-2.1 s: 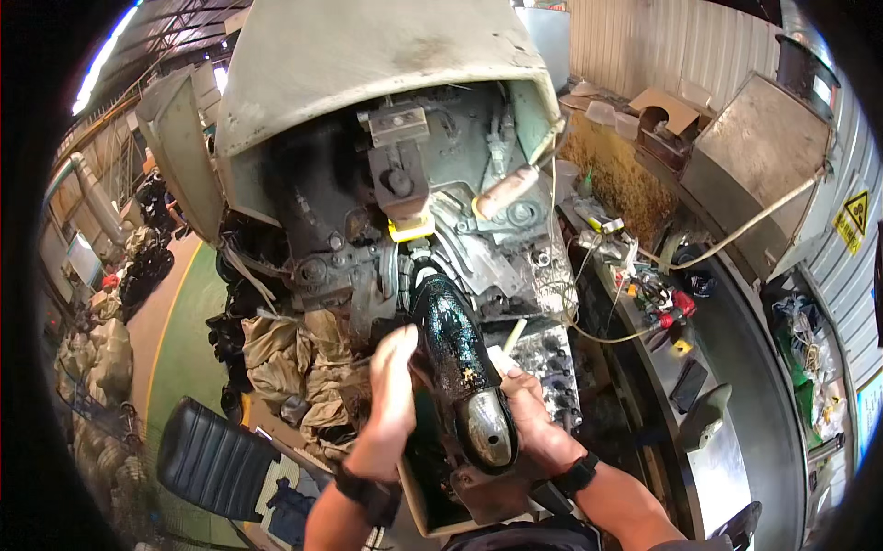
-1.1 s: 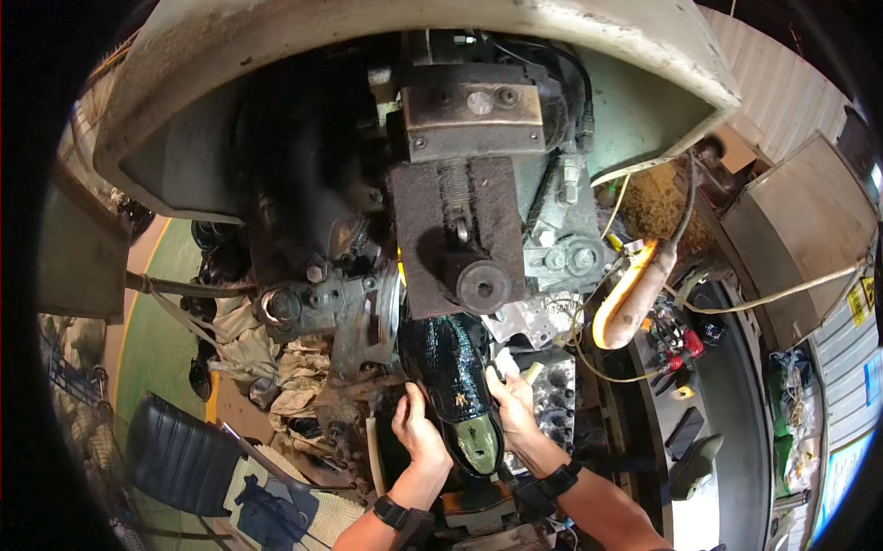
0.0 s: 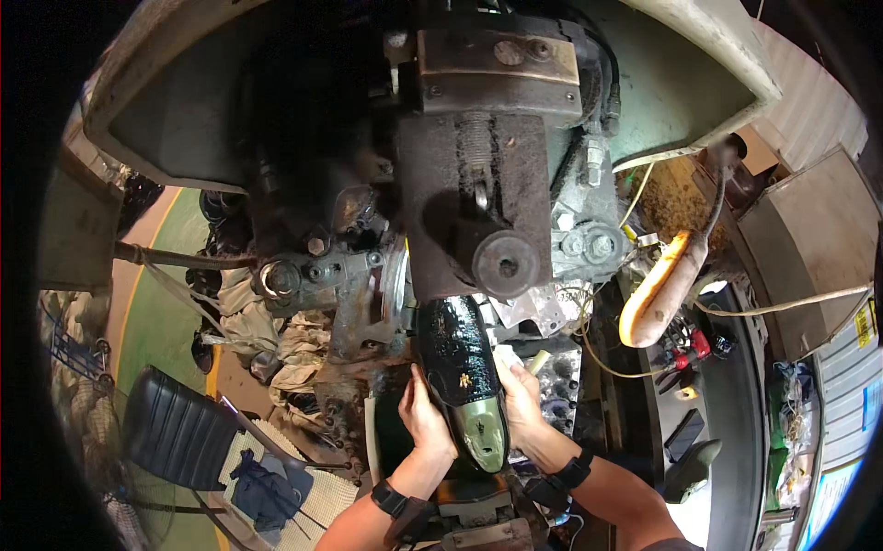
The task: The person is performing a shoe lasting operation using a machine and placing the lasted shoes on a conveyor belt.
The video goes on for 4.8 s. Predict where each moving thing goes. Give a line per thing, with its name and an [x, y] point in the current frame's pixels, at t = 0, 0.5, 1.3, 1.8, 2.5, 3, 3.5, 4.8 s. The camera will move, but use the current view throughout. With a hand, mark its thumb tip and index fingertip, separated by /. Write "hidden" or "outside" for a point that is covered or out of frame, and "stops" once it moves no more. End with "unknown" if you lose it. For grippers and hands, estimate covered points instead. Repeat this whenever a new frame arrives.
glossy black shoe on green last: hidden [408, 484] [408, 484] [390, 511] outside outside outside outside
left hand: [412, 368]/[433, 359] [368, 393]/[379, 389] [357, 471]/[354, 462] [413, 473]/[408, 461] [281, 536]/[261, 489] outside/[605, 524] [736, 542]/[739, 518] [652, 451]/[660, 437]
right hand: [494, 355]/[486, 351] [532, 378]/[526, 374] [562, 442]/[566, 437] [579, 430]/[593, 420] outside [632, 550]/[575, 536] outside [664, 533]/[663, 532]

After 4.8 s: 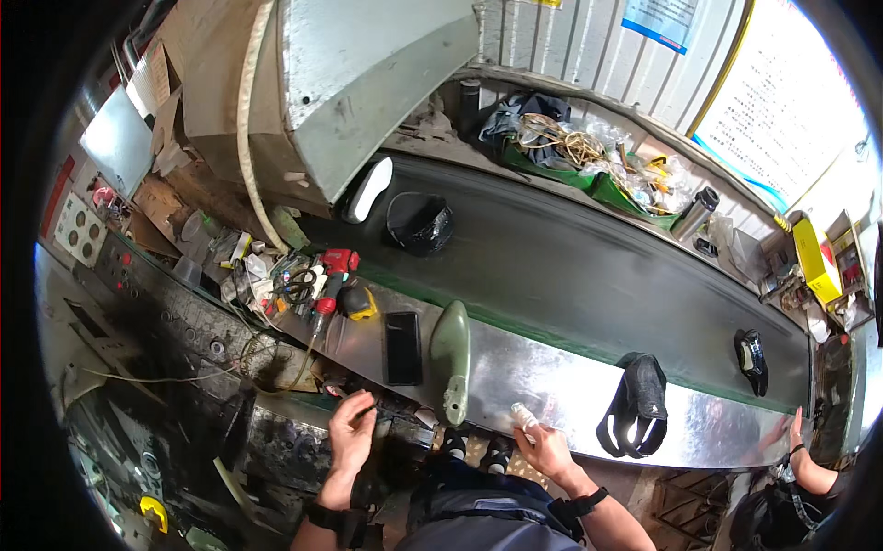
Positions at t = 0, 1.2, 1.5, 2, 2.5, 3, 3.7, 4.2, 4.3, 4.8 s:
glossy black shoe on green last: hidden [372, 461] [448, 457] [563, 419] [746, 348] [761, 353] stops
black patent shoe upper: [419, 222] [419, 222] [419, 222] [419, 222] [419, 222] [450, 233] [544, 370] [601, 383] [617, 390] [598, 378]
green shoe last with white insole: [367, 189] [367, 189] [367, 189] [367, 189] [367, 189] [367, 189] [405, 209] [517, 328] [537, 351] [561, 349]
left hand: [373, 415]/[365, 397] [294, 495]/[321, 475] [350, 459]/[386, 448] [437, 422]/[458, 422] [440, 412]/[431, 394] [467, 263]/[457, 237] [403, 240]/[386, 210] [518, 367]/[537, 356] [537, 411]/[557, 407] [593, 413]/[589, 378]
right hand: [521, 433]/[523, 430] [410, 442]/[401, 378] [480, 453]/[481, 381] [616, 389]/[622, 363] [703, 341]/[704, 341] [544, 409]/[551, 397] [589, 395]/[583, 384] [627, 419]/[624, 407] [645, 421]/[636, 410] [670, 444]/[648, 440]

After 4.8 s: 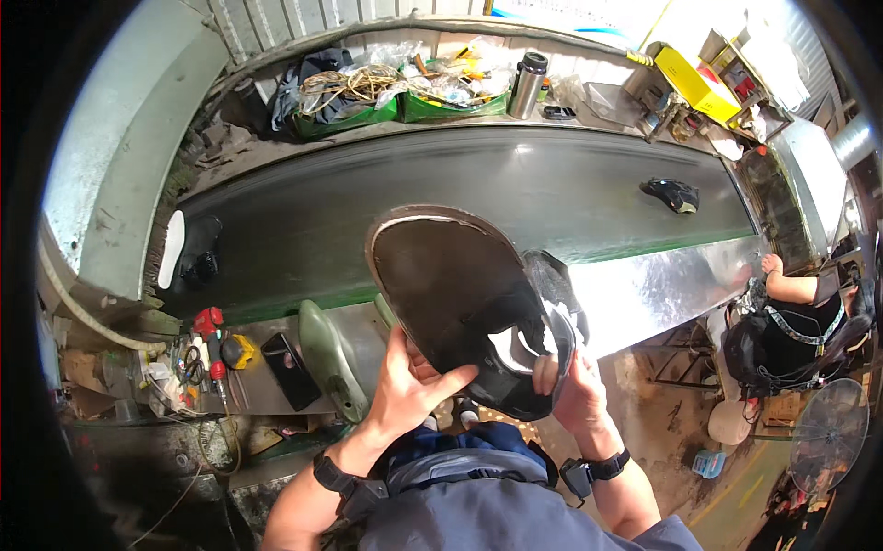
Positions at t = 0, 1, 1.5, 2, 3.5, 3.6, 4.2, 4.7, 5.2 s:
black patent shoe upper: [469, 310] [427, 339] [456, 366] [444, 372] outside outside outside outside outside
green shoe last with white insole: [386, 311] [449, 368] [480, 388] [477, 399] outside outside outside outside outside
left hand: [459, 364]/[441, 323] [385, 285]/[382, 291] [431, 323]/[400, 322] [403, 330]/[388, 330] outside outside outside outside outside
right hand: [584, 351]/[556, 356] [467, 405]/[467, 377] [493, 420]/[502, 371] [495, 426]/[488, 370] outside outside outside outside outside

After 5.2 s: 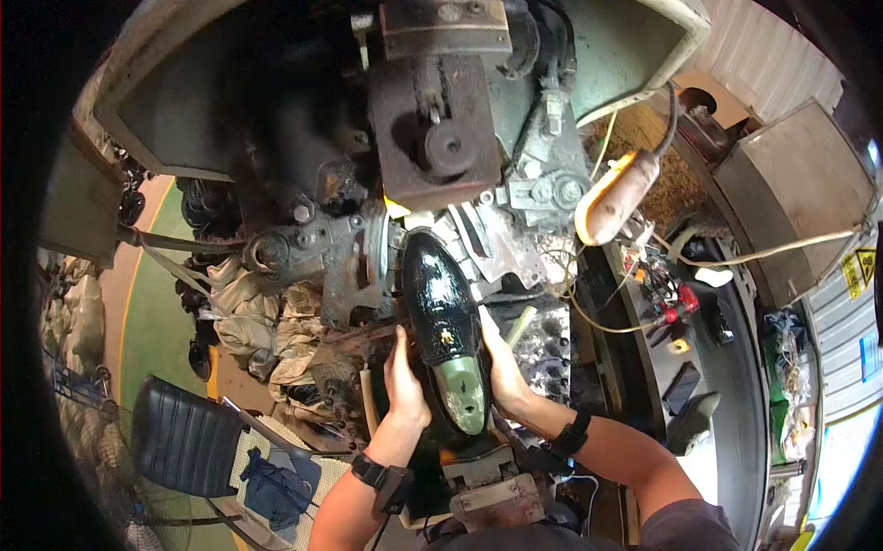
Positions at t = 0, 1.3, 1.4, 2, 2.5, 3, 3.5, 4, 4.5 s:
left hand: [400, 329]/[430, 322] [334, 438]/[333, 435] [344, 453]/[342, 452] [350, 424]/[344, 415] [485, 382]/[412, 338] [473, 386]/[408, 340] [472, 387]/[410, 342] [475, 387]/[408, 342] [459, 379]/[406, 335]
right hand: [485, 319]/[462, 308] [578, 386]/[580, 386] [572, 401]/[572, 403] [594, 370]/[590, 367] [533, 373]/[543, 378] [533, 373]/[544, 383] [532, 375]/[540, 379] [533, 373]/[540, 379] [542, 363]/[548, 370]

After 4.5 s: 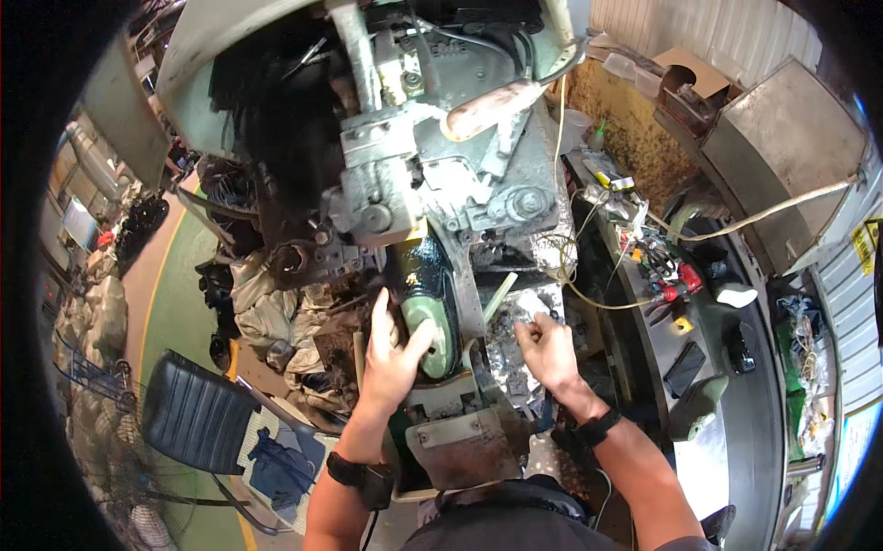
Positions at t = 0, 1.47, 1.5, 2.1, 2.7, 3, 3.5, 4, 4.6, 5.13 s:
black patent shoe upper: [419, 273] [539, 449] [546, 454] [681, 463] [755, 467] [765, 475] [762, 467] [741, 529] outside outside
green shoe last with white insole: [429, 331] [534, 462] [541, 464] [704, 469] [758, 477] [766, 482] [754, 480] [738, 529] outside outside
black patent shoe upper: [741, 344] [741, 344] [741, 344] [741, 344] [741, 344] [741, 344] [741, 344] [741, 344] [792, 397] [762, 457]
green shoe last with white insole: [735, 295] [735, 295] [735, 295] [735, 295] [735, 295] [735, 295] [735, 295] [735, 295] [735, 295] [782, 350]
left hand: [429, 326]/[388, 289] [502, 444]/[520, 369] [507, 434]/[538, 376] [652, 378]/[654, 370] [752, 450]/[748, 393] [749, 415]/[743, 429] [742, 426]/[736, 430] [709, 420]/[706, 410] [659, 403]/[660, 399] [734, 364]/[734, 355]
right hand: [521, 325]/[529, 333] [608, 456]/[558, 451] [613, 463]/[563, 456] [683, 507]/[662, 485] [729, 503]/[713, 486] [744, 509]/[764, 485] [745, 491]/[756, 489] outside/[729, 548] [737, 403]/[728, 426] [721, 483]/[716, 483]

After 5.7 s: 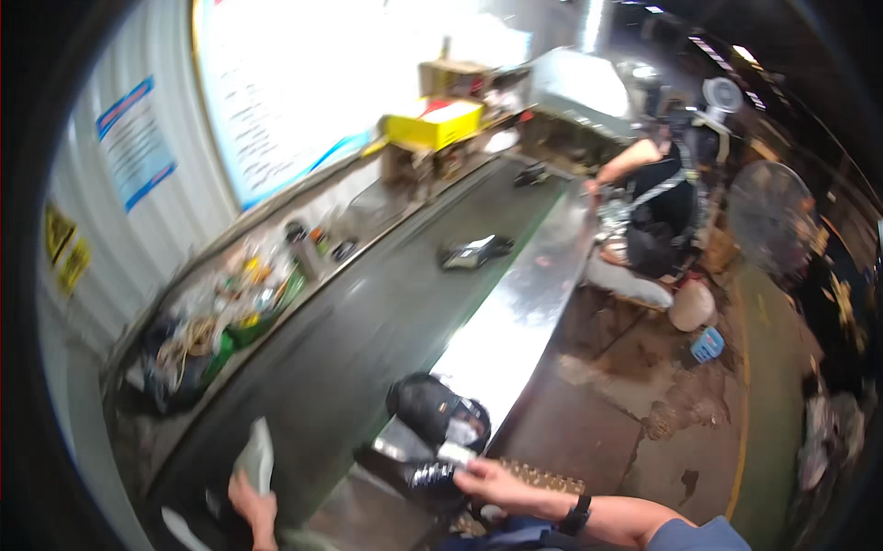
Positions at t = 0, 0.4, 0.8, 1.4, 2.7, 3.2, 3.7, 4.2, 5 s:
black patent shoe upper: [414, 475] [399, 428] [353, 452] [369, 543] [347, 490] [371, 479] [393, 491] [414, 502] outside
green shoe last with white insole: [255, 461] [384, 488] [410, 516] [410, 516] hidden hidden [441, 499] [456, 507] outside
left hand: [267, 495]/[244, 472] [441, 511]/[442, 500] [383, 479]/[380, 463] [334, 547]/[350, 540] [291, 506]/[290, 499] [312, 499]/[326, 493] [341, 464]/[345, 470] [371, 476]/[355, 487] outside
right hand: [457, 476]/[452, 472] [476, 417]/[453, 424] [407, 481]/[397, 458] outside/[436, 528] [434, 454]/[410, 463] [464, 443]/[444, 469] [468, 517]/[450, 504] [474, 525]/[447, 482] outside

